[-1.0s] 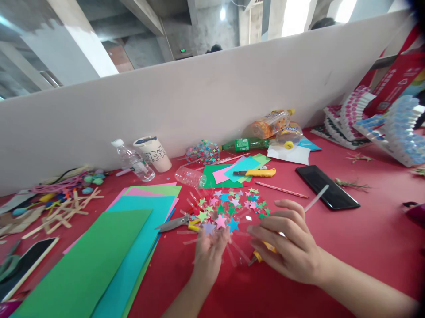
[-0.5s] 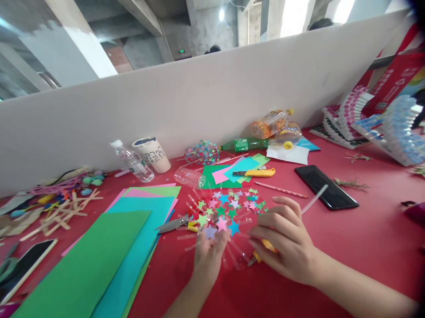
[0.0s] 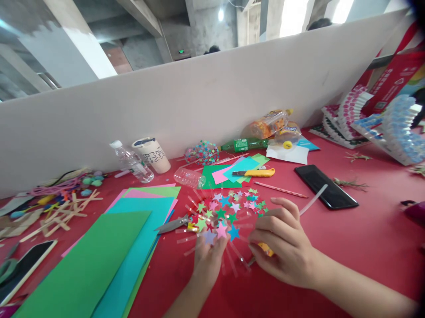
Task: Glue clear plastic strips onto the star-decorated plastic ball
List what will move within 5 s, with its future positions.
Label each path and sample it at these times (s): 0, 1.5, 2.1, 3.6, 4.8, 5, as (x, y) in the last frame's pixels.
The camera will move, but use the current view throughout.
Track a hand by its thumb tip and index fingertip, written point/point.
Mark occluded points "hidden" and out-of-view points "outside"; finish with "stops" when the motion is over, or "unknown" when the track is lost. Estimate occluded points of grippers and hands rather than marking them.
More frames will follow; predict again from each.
left hand: (228, 234)/(222, 233) (229, 243)/(220, 241) (229, 227)/(218, 223) (229, 228)/(219, 225) (223, 235)/(215, 232) (222, 236)/(212, 234)
right hand: (255, 240)/(253, 244) (263, 244)/(258, 255) (262, 239)/(257, 241) (255, 244)/(249, 244) stops

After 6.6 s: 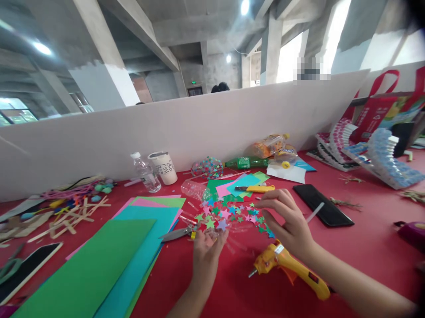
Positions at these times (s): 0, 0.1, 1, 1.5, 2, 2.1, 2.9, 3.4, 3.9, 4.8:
clear plastic fringed bottle piece with paper stars: (218, 226) (219, 225) (225, 232) (223, 232) (223, 235) (223, 236) (224, 245) (222, 242) (224, 238) (229, 244)
left hand: (225, 228)/(215, 230) (227, 229)/(216, 227) (232, 232)/(222, 230) (231, 232)/(219, 226) (232, 234)/(223, 232) (232, 235)/(222, 233) (228, 241)/(218, 229) (232, 235)/(227, 236) (233, 237)/(225, 234) (232, 243)/(226, 238)
right hand: (268, 212)/(258, 210) (267, 221)/(258, 219) (259, 240)/(250, 233) (257, 242)/(249, 237) (262, 241)/(255, 247) (262, 242)/(257, 251) (261, 249)/(252, 247) (262, 247)/(256, 243) (259, 245)/(251, 240) (261, 248)/(257, 249)

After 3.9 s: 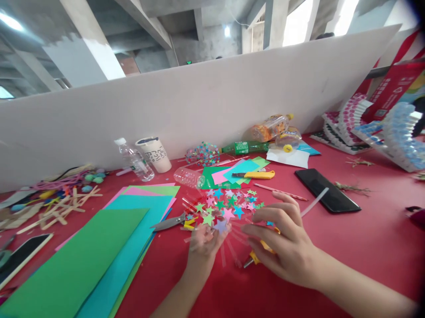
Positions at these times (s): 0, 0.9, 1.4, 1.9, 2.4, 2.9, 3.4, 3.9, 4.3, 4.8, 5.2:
right hand: (254, 237)/(244, 233) (256, 240)/(251, 242) (254, 239)/(244, 233) (253, 239)/(246, 235) (253, 238)/(248, 237) (258, 243)/(250, 247) (253, 247)/(242, 234) (255, 243)/(245, 237) (265, 229)/(254, 225) (255, 238)/(250, 237) (259, 234)/(257, 239)

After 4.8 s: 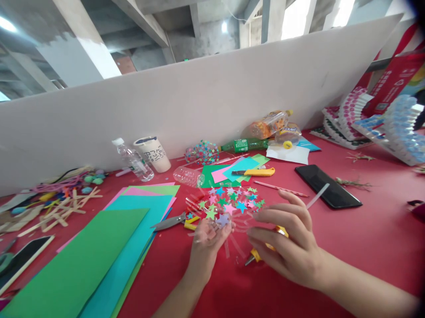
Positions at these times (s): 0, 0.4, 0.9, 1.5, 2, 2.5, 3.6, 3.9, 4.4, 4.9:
left hand: (228, 222)/(221, 215) (229, 222)/(223, 215) (229, 223)/(224, 217) (229, 222)/(224, 216) (231, 226)/(220, 220) (228, 223)/(222, 220) (223, 224)/(213, 222) (227, 228)/(216, 218) (226, 226)/(210, 215) (226, 225)/(214, 222)
right hand: (256, 236)/(251, 235) (260, 232)/(257, 237) (260, 232)/(249, 235) (252, 236)/(246, 235) (260, 242)/(249, 246) (255, 237)/(246, 229) (257, 242)/(249, 243) (259, 242)/(253, 247) (249, 244)/(240, 238) (248, 241)/(240, 236)

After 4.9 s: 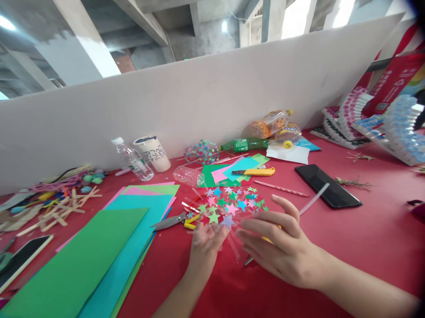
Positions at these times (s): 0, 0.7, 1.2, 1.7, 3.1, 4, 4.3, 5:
clear plastic fringed bottle piece with paper stars: (218, 223) (221, 226) (218, 224) (224, 230) (220, 223) (220, 224) (219, 223) (215, 221)
right hand: (248, 241)/(240, 236) (258, 247)/(248, 253) (251, 247)/(239, 241) (257, 237)/(252, 244) (253, 241)/(248, 237) (253, 242)/(245, 241) (256, 242)/(247, 230) (266, 238)/(252, 235)

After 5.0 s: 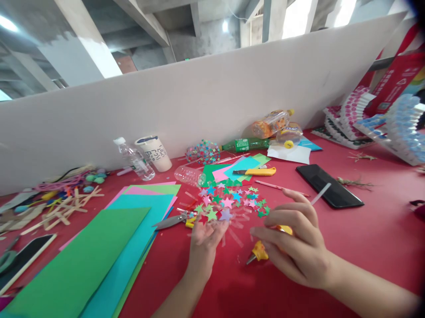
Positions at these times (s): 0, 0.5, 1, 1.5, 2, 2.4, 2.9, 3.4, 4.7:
clear plastic fringed bottle piece with paper stars: (216, 221) (225, 224) (225, 223) (223, 221) (224, 222) (227, 224) (224, 222) (227, 224) (227, 224)
left hand: (226, 220)/(221, 216) (230, 226)/(214, 211) (229, 223)/(215, 212) (232, 222)/(212, 211) (232, 222)/(212, 213) (234, 226)/(218, 217) (230, 222)/(213, 213) (234, 225)/(218, 217) (233, 225)/(218, 218)
right hand: (268, 238)/(254, 235) (261, 240)/(253, 247) (260, 237)/(251, 242) (258, 235)/(250, 233) (253, 238)/(248, 239) (260, 243)/(253, 247) (254, 242)/(247, 243) (260, 240)/(251, 242) (259, 241)/(253, 242)

